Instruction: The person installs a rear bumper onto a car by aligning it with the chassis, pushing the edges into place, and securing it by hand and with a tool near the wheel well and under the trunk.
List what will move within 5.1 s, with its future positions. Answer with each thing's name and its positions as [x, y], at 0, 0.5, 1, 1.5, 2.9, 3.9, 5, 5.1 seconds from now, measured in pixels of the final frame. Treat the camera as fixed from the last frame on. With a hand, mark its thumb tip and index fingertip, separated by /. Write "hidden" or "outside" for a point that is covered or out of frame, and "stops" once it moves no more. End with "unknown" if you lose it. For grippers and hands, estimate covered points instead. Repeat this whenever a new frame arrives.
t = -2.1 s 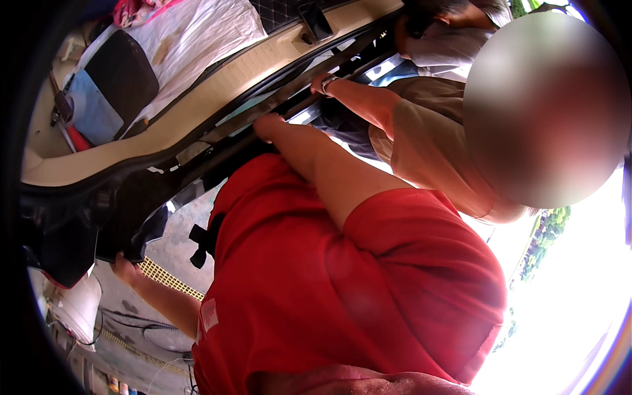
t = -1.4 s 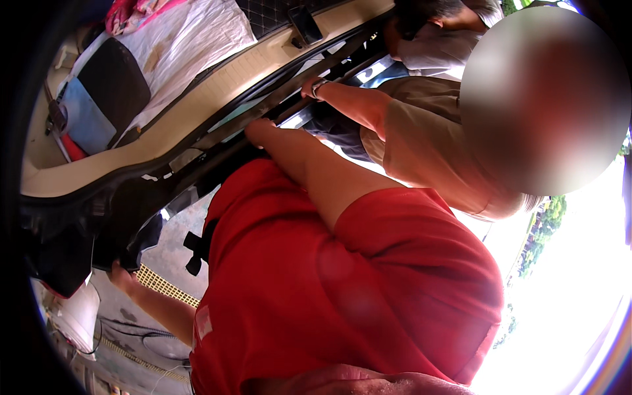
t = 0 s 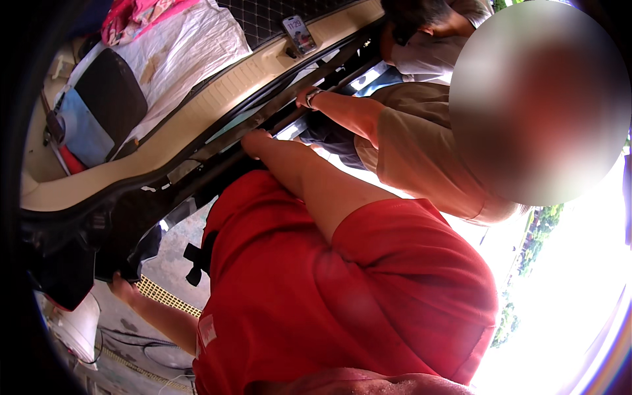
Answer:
black rear bumper: [224, 166] [225, 166] [226, 167] [228, 165] [233, 162] stops
left hand: [116, 269]/[111, 267] [115, 268]/[110, 264] [116, 269]/[112, 267] [115, 268]/[110, 264] [114, 266]/[109, 264] [109, 260]/[105, 258] [111, 256]/[101, 251] [111, 256]/[101, 251]
right hand: [259, 156]/[252, 148] [260, 156]/[254, 148] [259, 157]/[253, 148] [262, 154]/[256, 147] [266, 148]/[261, 143] [263, 141]/[258, 138] [265, 130]/[264, 129] [265, 129]/[264, 129]

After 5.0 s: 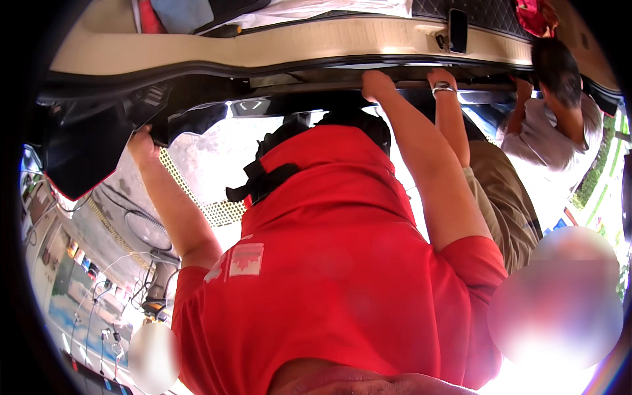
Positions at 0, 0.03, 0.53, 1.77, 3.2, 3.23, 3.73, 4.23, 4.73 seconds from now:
black rear bumper: [334, 97] [333, 96] [330, 95] [301, 109] [195, 53] [198, 51] [171, 50] [171, 45] [175, 46]
left hand: [149, 124]/[140, 114] [149, 124]/[140, 114] [152, 120]/[140, 111] [152, 98]/[151, 95] [156, 84]/[157, 86] [153, 72]/[153, 75] [135, 2]/outside [123, 10]/[136, 2] [123, 10]/[138, 3]
right hand: [371, 88]/[370, 86] [373, 88]/[371, 86] [374, 87]/[373, 83] [194, 133]/[194, 101] [230, 126]/[239, 90] [234, 127]/[242, 92] [246, 141]/[256, 109] [272, 138]/[281, 128] [274, 144]/[287, 137]

